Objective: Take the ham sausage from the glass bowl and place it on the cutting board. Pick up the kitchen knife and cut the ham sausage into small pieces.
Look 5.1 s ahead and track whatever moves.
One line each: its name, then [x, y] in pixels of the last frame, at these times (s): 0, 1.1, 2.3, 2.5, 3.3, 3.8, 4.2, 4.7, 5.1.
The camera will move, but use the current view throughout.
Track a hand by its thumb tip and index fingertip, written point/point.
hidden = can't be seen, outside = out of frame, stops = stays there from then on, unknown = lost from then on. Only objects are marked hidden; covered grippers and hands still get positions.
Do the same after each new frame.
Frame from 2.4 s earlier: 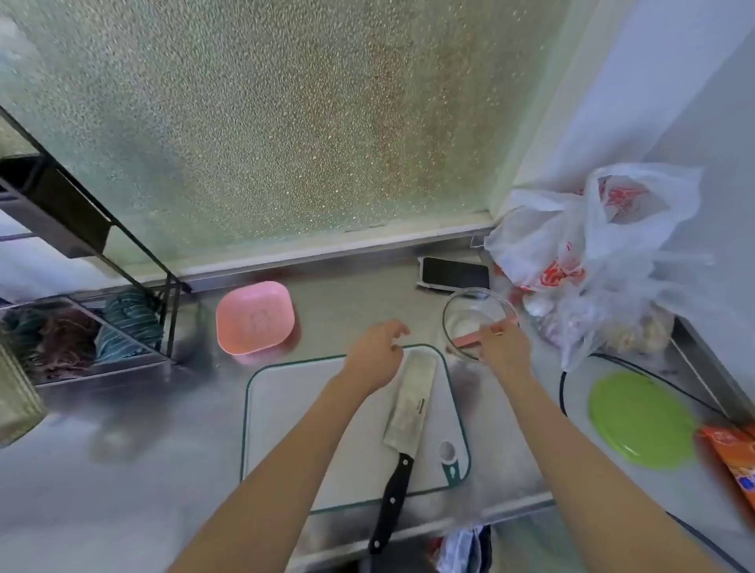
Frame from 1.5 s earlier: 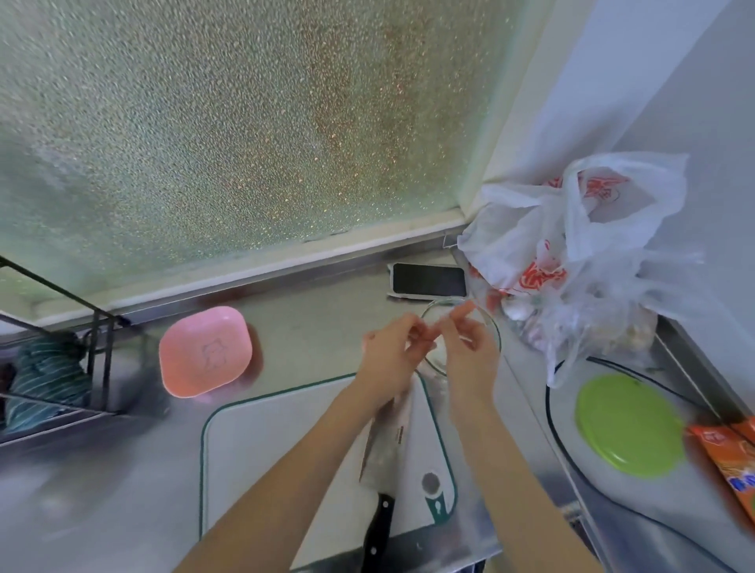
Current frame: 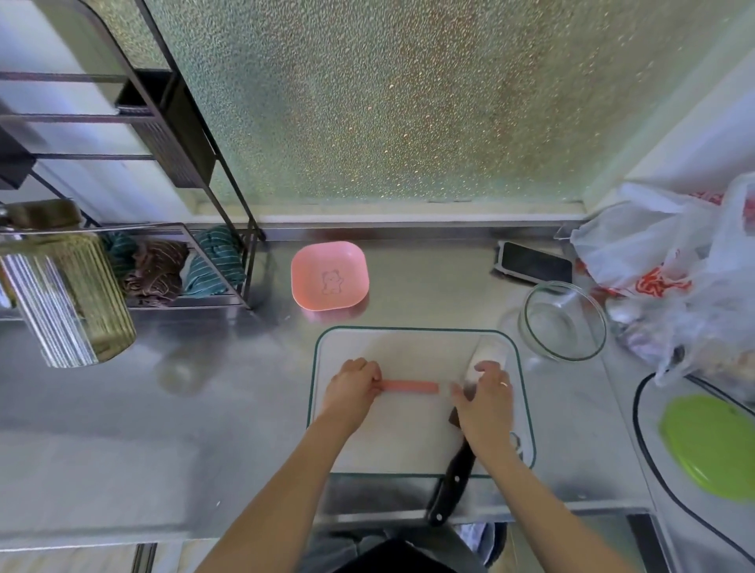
pink ham sausage: [403, 386] [415, 386] [424, 380] [422, 380] [418, 378] [418, 377] [416, 377] [408, 381] [405, 384]
kitchen knife with black handle: [465, 425] [475, 425] [449, 389] [445, 388] [437, 377] [436, 378] [431, 376] [426, 369] [425, 380]
left hand: [376, 382]/[377, 376] [402, 377]/[406, 376] [403, 384]/[420, 370] [401, 384]/[418, 370] [408, 377]/[406, 378] [406, 374]/[406, 370] [404, 375]/[404, 373] [400, 384]/[399, 366] [394, 380]/[392, 376]
right hand: [449, 384]/[474, 371] [459, 429]/[480, 419] [448, 396]/[448, 392] [446, 396]/[450, 383] [440, 387]/[445, 369] [438, 389]/[442, 378] [435, 390]/[442, 367] [427, 372]/[434, 364] [427, 389]/[429, 380]

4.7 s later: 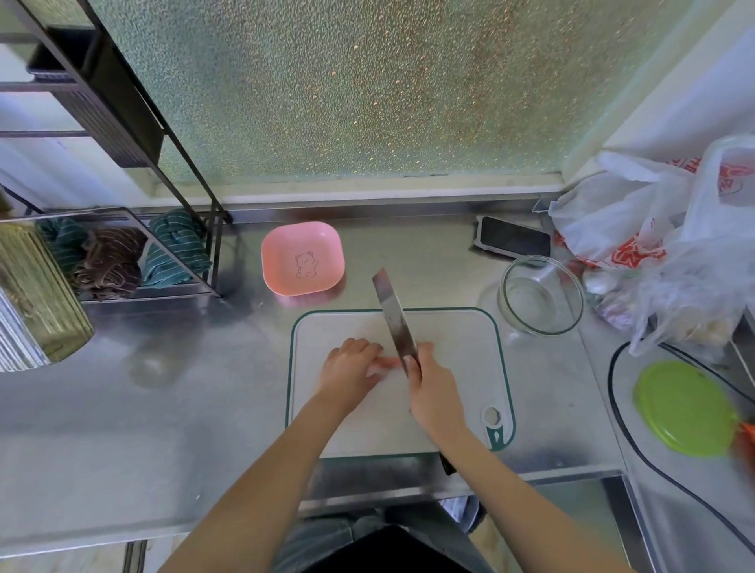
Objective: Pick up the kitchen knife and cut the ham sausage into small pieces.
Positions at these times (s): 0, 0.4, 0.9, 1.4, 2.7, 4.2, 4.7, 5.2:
pink ham sausage: [388, 363] [385, 366] [382, 368] [381, 357] [373, 359] [363, 363] [359, 364] [366, 355]
kitchen knife with black handle: [406, 350] [405, 361] [398, 363] [409, 360] [392, 353] [384, 360] [375, 369] [367, 368]
left hand: [380, 367]/[378, 348] [374, 363]/[372, 359] [373, 365]/[374, 359] [371, 360]/[370, 362] [372, 357]/[363, 361] [369, 358]/[355, 361] [358, 363]/[350, 360] [358, 364]/[349, 362]
right hand: [406, 354]/[413, 345] [406, 370]/[408, 361] [402, 374]/[407, 352] [408, 358]/[408, 350] [392, 354]/[396, 356] [384, 360]/[385, 365] [377, 374]/[380, 363] [373, 377]/[372, 352]

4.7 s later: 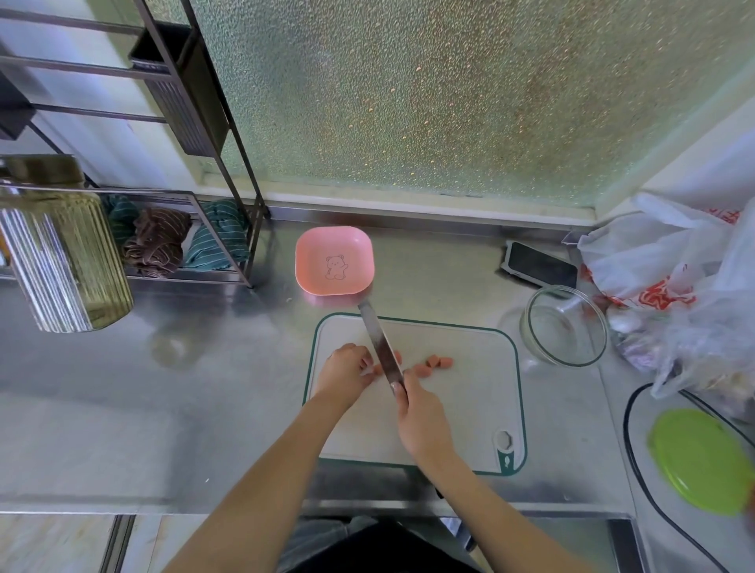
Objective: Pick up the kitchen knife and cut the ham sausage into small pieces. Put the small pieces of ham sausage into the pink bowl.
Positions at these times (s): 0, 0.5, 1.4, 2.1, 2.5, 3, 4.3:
pink ham sausage: [379, 370] [387, 362] [390, 366] [412, 360] [412, 360] [412, 360] [407, 354]
kitchen knife with black handle: [394, 377] [386, 375] [408, 374] [464, 368] [484, 379] [482, 395] [434, 389]
left hand: [377, 369]/[369, 365] [377, 370]/[368, 367] [397, 368]/[387, 362] [379, 367]/[377, 364] [383, 363]/[384, 360] [373, 366]/[379, 359] [401, 369]/[396, 343]
right hand: [397, 382]/[399, 372] [391, 385]/[392, 361] [406, 379]/[409, 368] [463, 370]/[461, 382] [484, 376]/[484, 396] [485, 390]/[486, 411] [438, 388]/[431, 400]

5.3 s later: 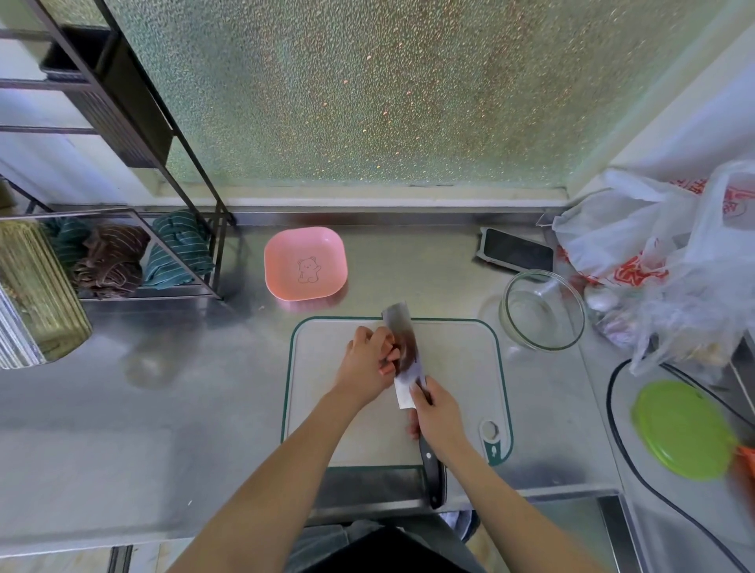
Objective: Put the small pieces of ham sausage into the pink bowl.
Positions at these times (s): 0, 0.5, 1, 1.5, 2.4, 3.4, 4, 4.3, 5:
pink ham sausage: [392, 354] [387, 353] [381, 345] [368, 350] [298, 270] [296, 265] [303, 270] stops
kitchen knife with black handle: [413, 388] [405, 387] [401, 382] [401, 381] [345, 297] [331, 280] [334, 280] [337, 280] [381, 329]
left hand: [381, 364]/[385, 349] [379, 365]/[386, 350] [381, 356]/[383, 337] [363, 354]/[368, 344] [291, 262]/[298, 261] [289, 243]/[300, 250] [283, 254]/[285, 239] [284, 258]/[290, 240] [356, 298]/[362, 260]
right hand: [414, 383]/[412, 399] [405, 381]/[402, 394] [402, 380]/[397, 391] [402, 379]/[396, 387] [349, 293]/[353, 307] [332, 275]/[331, 287] [336, 276]/[339, 289] [340, 274]/[345, 290] [378, 308]/[389, 328]

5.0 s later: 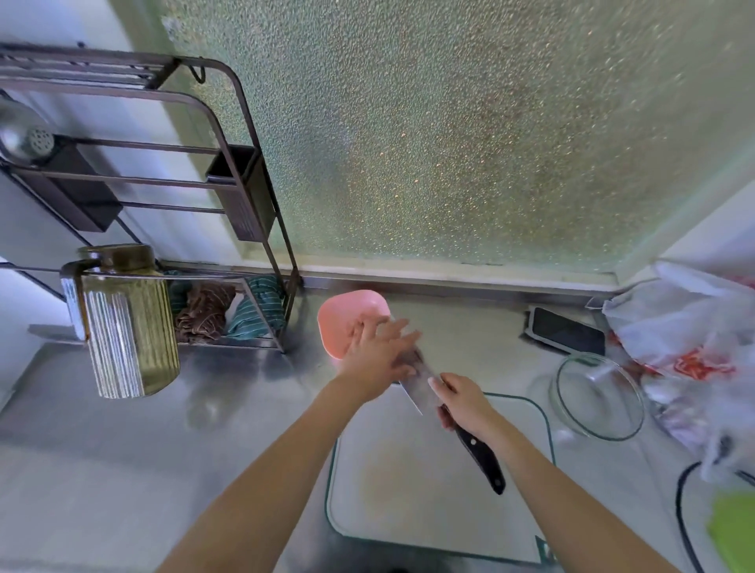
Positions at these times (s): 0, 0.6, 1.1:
kitchen knife with black handle: [433, 399] [453, 460] [451, 457]
left hand: [410, 366]/[418, 330] [406, 418]/[400, 418] [387, 419]/[396, 414]
right hand: [430, 378]/[441, 399] [460, 482]/[477, 472] [468, 469]/[474, 443]

